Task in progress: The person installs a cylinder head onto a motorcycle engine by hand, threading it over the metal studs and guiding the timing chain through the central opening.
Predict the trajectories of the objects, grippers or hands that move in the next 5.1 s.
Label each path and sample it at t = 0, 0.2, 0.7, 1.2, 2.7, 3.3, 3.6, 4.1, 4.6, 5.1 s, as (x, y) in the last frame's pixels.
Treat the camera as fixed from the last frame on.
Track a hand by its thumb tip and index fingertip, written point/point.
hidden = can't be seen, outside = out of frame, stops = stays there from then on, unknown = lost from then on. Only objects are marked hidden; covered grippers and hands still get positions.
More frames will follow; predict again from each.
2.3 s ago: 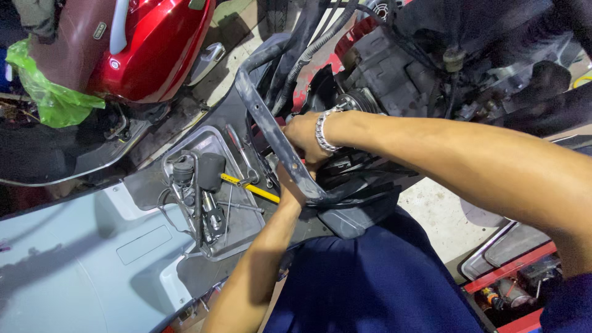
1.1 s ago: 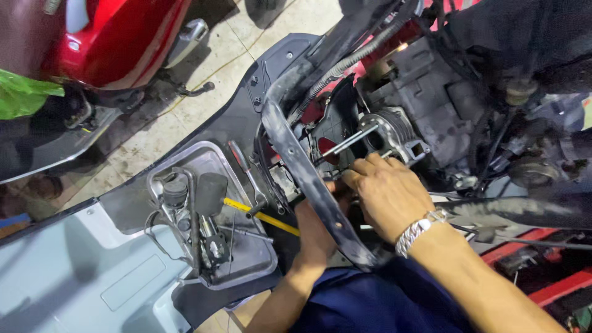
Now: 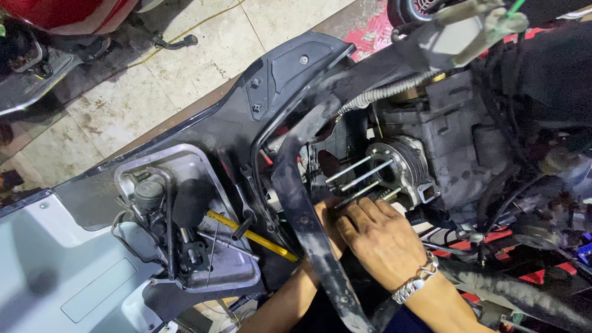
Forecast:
grey metal cylinder head: (281, 202) hidden hidden hidden hidden (294, 158) (298, 164) (287, 175) (290, 183) (292, 190)
metal timing chain: hidden hidden hidden hidden hidden hidden (383, 168) (372, 163) stops
left hand: (347, 209)/(355, 204) (346, 213)/(353, 208) (352, 215)/(355, 213) (330, 200)/(344, 201) (357, 217)/(358, 213) (361, 182)/(356, 176) (364, 182)/(346, 177) (359, 173)/(353, 162) (356, 178)/(347, 170) (363, 177)/(358, 169)
right hand: (353, 238)/(346, 220) (353, 237)/(347, 217) (353, 239)/(347, 220) (357, 238)/(353, 218) (363, 235)/(358, 220) (332, 167)/(338, 151) (350, 212)/(348, 180) (368, 205)/(358, 192) (373, 207)/(362, 190) (378, 211)/(364, 195)

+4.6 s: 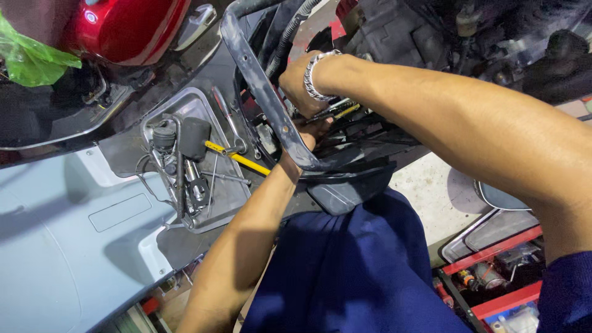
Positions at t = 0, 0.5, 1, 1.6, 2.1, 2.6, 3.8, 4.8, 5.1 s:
left hand: (327, 123)/(321, 123) (331, 119)/(327, 116) (326, 120)/(323, 117) (321, 121)/(316, 122) (331, 119)/(325, 113) (330, 118)/(325, 111) (331, 118)/(326, 111) (320, 125)/(316, 121) (320, 124)/(318, 125)

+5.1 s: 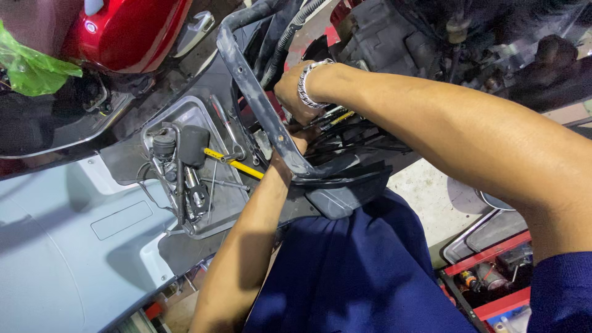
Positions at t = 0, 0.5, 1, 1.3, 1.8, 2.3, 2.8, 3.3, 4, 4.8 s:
left hand: (316, 129)/(315, 130) (321, 128)/(320, 126) (320, 130)/(315, 128) (321, 130)/(320, 129) (322, 126)/(322, 118) (328, 125)/(324, 114) (320, 125)/(322, 112) (317, 121)/(321, 111) (311, 115)/(318, 108) (278, 117)/(289, 117)
right hand: (311, 119)/(306, 111) (312, 119)/(305, 112) (311, 121)/(308, 112) (308, 120)/(303, 112) (306, 122)/(303, 109) (311, 119)/(303, 112) (314, 135)/(300, 116) (306, 130)/(301, 119) (303, 129)/(304, 123) (303, 139)/(298, 122)

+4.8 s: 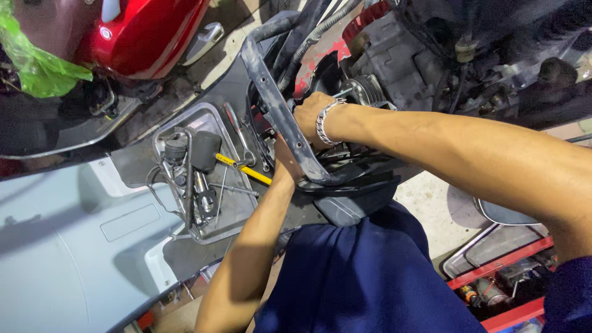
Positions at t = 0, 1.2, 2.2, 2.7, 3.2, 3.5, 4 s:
grey metal cylinder head: (270, 145) (294, 118) (292, 123) stops
metal timing chain: hidden (342, 123) (344, 130) (340, 137) (335, 130) stops
left hand: (287, 122)/(298, 122) (324, 137)/(317, 131) (236, 19)/(235, 23) (351, 17)/(352, 17) (354, 28)/(355, 27) (355, 29)/(356, 27) outside
right hand: (313, 143)/(309, 126) (335, 199)/(340, 155) (298, 177)/(319, 145) (283, 177)/(314, 150) (284, 163)/(311, 139) (286, 176)/(311, 147) (287, 165)/(312, 150)

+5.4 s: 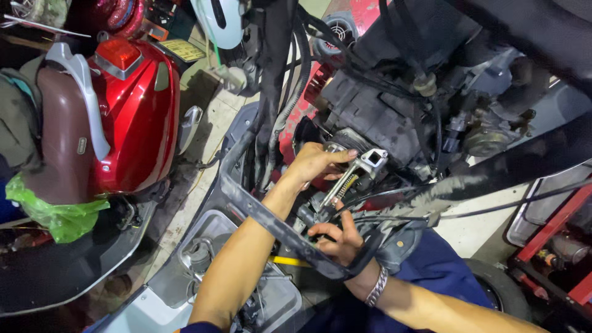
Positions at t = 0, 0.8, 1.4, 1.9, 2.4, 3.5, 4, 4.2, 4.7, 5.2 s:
grey metal cylinder head: (313, 209) (313, 209) (294, 199) (294, 204) (294, 204) (295, 209) (298, 202) (299, 199) (297, 191) (296, 197)
metal timing chain: (345, 188) (344, 199) (346, 183) (341, 195) (338, 200) (337, 203) (333, 198) (331, 195) (333, 189) (334, 188)
left hand: (353, 153)/(347, 162) (307, 180)/(287, 165) (337, 204)/(332, 201) (326, 214)/(320, 207) (326, 221)/(320, 216) (326, 224)/(318, 220) (322, 218)/(315, 216) (322, 213)/(311, 207) (325, 208)/(316, 200) (329, 201)/(321, 197)
right hand: (323, 248)/(330, 205) (324, 253)/(333, 213) (323, 252)/(318, 225) (344, 281)/(341, 220) (351, 288)/(330, 247) (345, 288)/(330, 257) (351, 283)/(332, 257) (359, 281)/(334, 251) (367, 271)/(340, 249) (369, 270)/(342, 249)

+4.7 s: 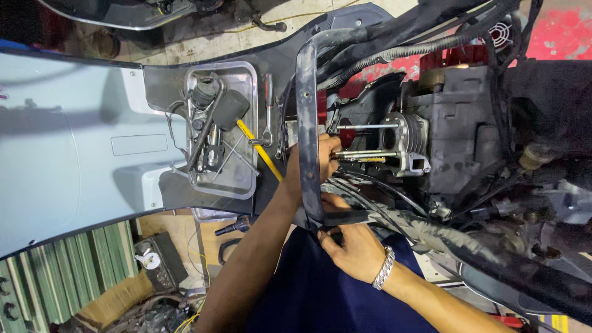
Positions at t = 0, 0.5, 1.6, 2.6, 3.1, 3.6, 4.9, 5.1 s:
grey metal cylinder head: (326, 128) (318, 131) (298, 127) (305, 118) (294, 135) (291, 135) hidden hidden
left hand: (334, 163)/(335, 150) (341, 161)/(339, 152) (315, 162)/(319, 149) (336, 154)/(334, 144) (331, 175)/(327, 164) (332, 165)/(330, 158) (249, 240)/(257, 237) (283, 248)/(292, 247)
right hand: (318, 233)/(316, 201) (321, 234)/(317, 202) (344, 169)/(358, 155) (386, 285)/(386, 278) (361, 281)/(356, 273) (351, 266)/(344, 257) (251, 280)/(252, 261) (293, 287)/(320, 262)

